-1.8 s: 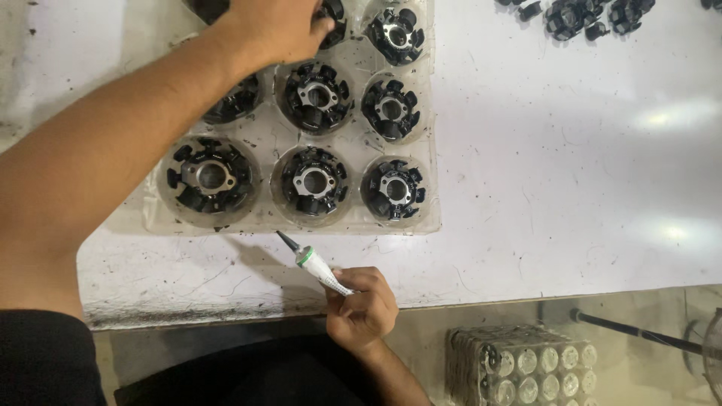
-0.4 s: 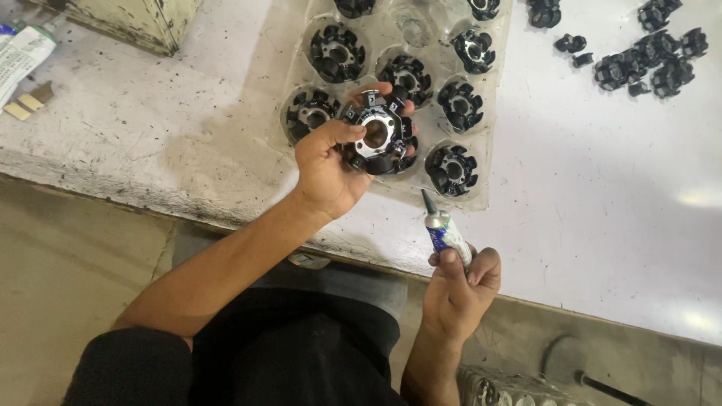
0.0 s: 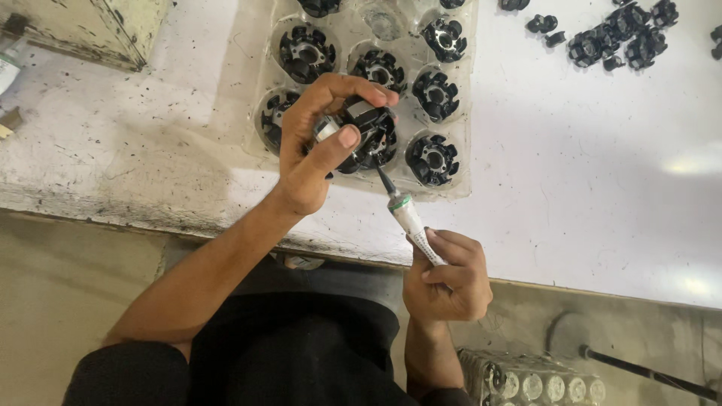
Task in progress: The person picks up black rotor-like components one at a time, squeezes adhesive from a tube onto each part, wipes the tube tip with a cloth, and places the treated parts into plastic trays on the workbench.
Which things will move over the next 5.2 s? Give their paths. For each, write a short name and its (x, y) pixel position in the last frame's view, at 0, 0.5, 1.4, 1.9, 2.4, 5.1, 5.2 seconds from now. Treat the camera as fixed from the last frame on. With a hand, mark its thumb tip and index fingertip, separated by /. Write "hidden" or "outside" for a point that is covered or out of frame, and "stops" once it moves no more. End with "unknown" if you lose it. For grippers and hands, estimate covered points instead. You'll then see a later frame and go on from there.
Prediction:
adhesive tube: (412, 223) (392, 225) (386, 225) (395, 218) (394, 217) (188, 190) (150, 174)
black rotor-like component: (352, 130) (344, 142) (352, 150) (338, 144) (340, 155) (372, 20) (372, 20)
left hand: (352, 133)/(372, 105) (350, 147)/(370, 120) (357, 146)/(376, 126) (309, 115)/(346, 104) (311, 124)/(350, 123) unknown
right hand: (415, 228)/(433, 266) (400, 230)/(415, 265) (404, 241)/(415, 276) (409, 229)/(422, 270) (411, 229)/(420, 266) (210, 202)/(251, 225) (181, 190)/(222, 210)

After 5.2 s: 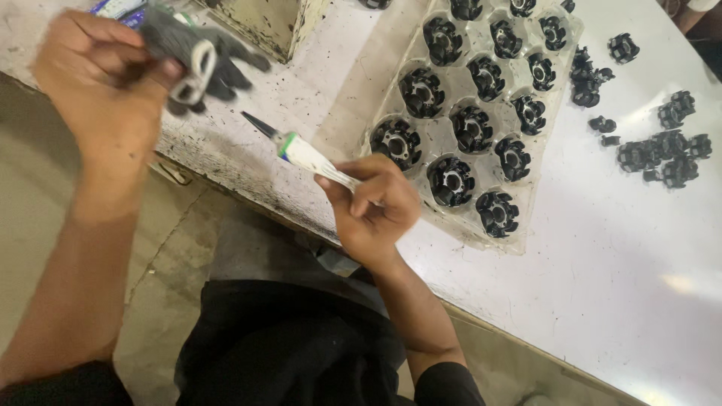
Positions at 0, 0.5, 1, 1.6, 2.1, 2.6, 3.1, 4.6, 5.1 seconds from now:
adhesive tube: (310, 159) (303, 148) (309, 162) (330, 189) (344, 196) (338, 214) (356, 215) (370, 216) (374, 213)
gray knit wiping glove: (197, 59) (262, 111) (272, 129) (281, 171) (310, 184) (298, 180) (323, 233) (367, 268) (372, 254)
left hand: (164, 61)/(139, 25) (238, 130)/(243, 97) (254, 142)/(256, 129) (272, 176)/(276, 145) (315, 167)/(306, 166) (297, 180)/(305, 164) (328, 210)/(333, 206) (368, 260)/(372, 252) (375, 237)/(382, 234)
right hand: (326, 179)/(359, 207) (310, 162)/(343, 181) (313, 173)/(347, 165) (381, 191)/(346, 200) (345, 210)/(352, 192) (361, 226)/(351, 210) (391, 213)/(378, 208) (380, 204)/(401, 201) (381, 200)/(403, 199)

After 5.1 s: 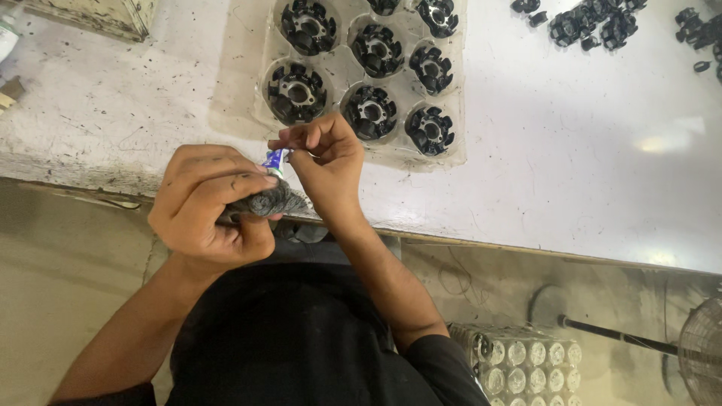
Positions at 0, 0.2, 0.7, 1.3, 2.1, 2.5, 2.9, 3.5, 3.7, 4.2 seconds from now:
adhesive tube: (275, 162) (280, 159) (272, 151) (299, 152) (244, 149) (241, 155) (237, 156) (235, 162) (235, 169) (238, 169)
gray knit wiping glove: (266, 201) (265, 195) (209, 146) (314, 229) (183, 114) (200, 115) (194, 119) (191, 130) (192, 132) (196, 135)
left hand: (266, 183)/(267, 177) (266, 174)/(256, 163) (201, 150)/(182, 119) (324, 246)/(303, 220) (170, 115)/(162, 96) (182, 89)/(179, 96) (174, 94)/(180, 102) (166, 110)/(178, 110) (168, 108)/(178, 113) (172, 112)/(186, 120)
right hand: (295, 150)/(312, 142) (302, 154)/(318, 142) (327, 170)/(318, 161) (323, 136)/(305, 132) (292, 180)/(289, 169) (260, 195)/(265, 198) (255, 189)/(254, 198) (263, 176)/(257, 195) (258, 202)/(253, 209) (259, 191)/(253, 204)

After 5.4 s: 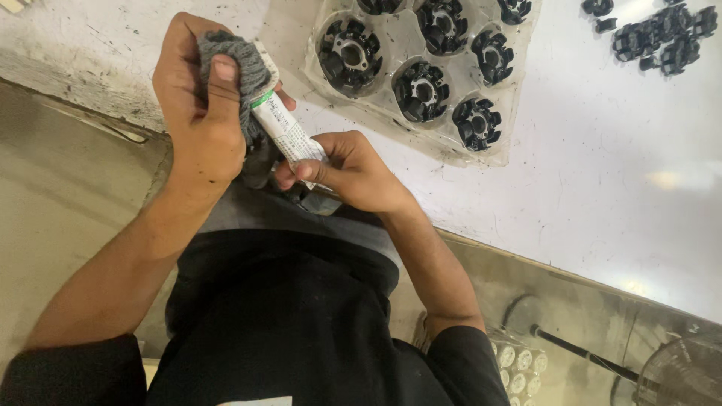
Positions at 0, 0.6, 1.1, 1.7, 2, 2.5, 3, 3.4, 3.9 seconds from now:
adhesive tube: (285, 132) (286, 131) (277, 115) (280, 147) (251, 124) (255, 141) (291, 201) (299, 184) (299, 163)
gray knit wiping glove: (246, 81) (246, 83) (232, 53) (233, 54) (196, 59) (206, 61) (267, 100) (219, 111) (219, 130)
left hand: (224, 61)/(235, 66) (224, 59)/(235, 64) (194, 20)/(227, 29) (198, 11)/(236, 35) (139, 14)/(196, 45) (156, 21)/(215, 40) (240, 60)/(281, 82) (199, 106)/(229, 98) (223, 135)/(214, 111)
right hand: (301, 164)/(290, 169) (296, 155)/(283, 174) (298, 155)/(282, 145) (310, 240)/(307, 226) (291, 207)/(295, 199) (290, 213)/(293, 204) (290, 251)/(274, 246) (315, 253)/(330, 150) (300, 175)/(320, 166)

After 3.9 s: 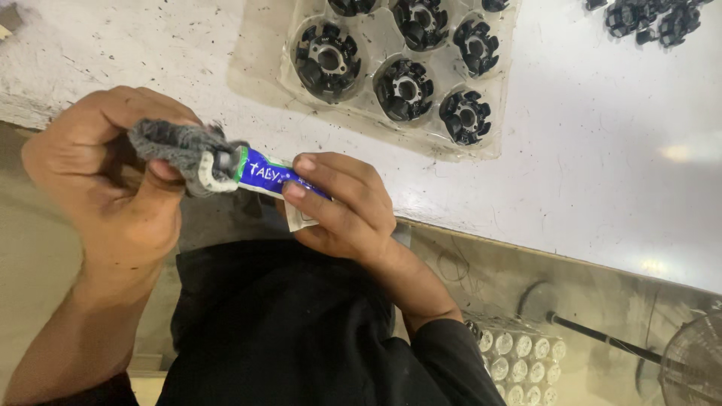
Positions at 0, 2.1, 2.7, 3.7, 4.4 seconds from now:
adhesive tube: (274, 177) (499, 199) (503, 196) (457, 194) (444, 191)
black rotor-like component: (495, 3) hidden hidden (433, 93) (424, 101)
right hand: (279, 187)/(294, 178) (506, 218)/(510, 194) (515, 218)/(513, 192) (441, 212)/(483, 206) (438, 194)/(468, 199)

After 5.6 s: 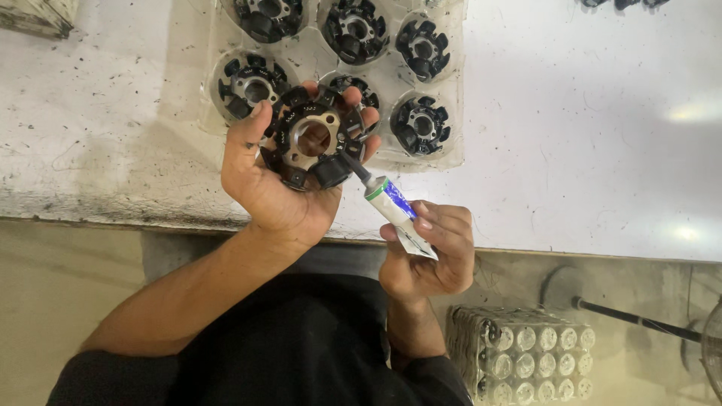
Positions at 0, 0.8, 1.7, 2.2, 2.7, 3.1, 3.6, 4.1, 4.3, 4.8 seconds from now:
adhesive tube: (396, 211) (422, 213) (502, 166) (517, 65) (415, 51) (380, 104) (375, 100) (377, 105) (378, 107) (391, 118)
black rotor-like component: (315, 138) (315, 97) outside stops
black rotor-like component: hidden hidden hidden hidden outside outside outside outside outside (310, 40)
left hand: (257, 106)/(312, 89) (276, 51)/(330, 57) unknown
right hand: (385, 217)/(421, 223) (416, 228)/(449, 225) (517, 180)/(513, 162) (524, 82)/(535, 62) (411, 70)/(439, 48) (373, 120)/(404, 116) (371, 120)/(394, 112) (381, 122)/(395, 119) (373, 119)/(398, 121) (379, 124)/(416, 134)

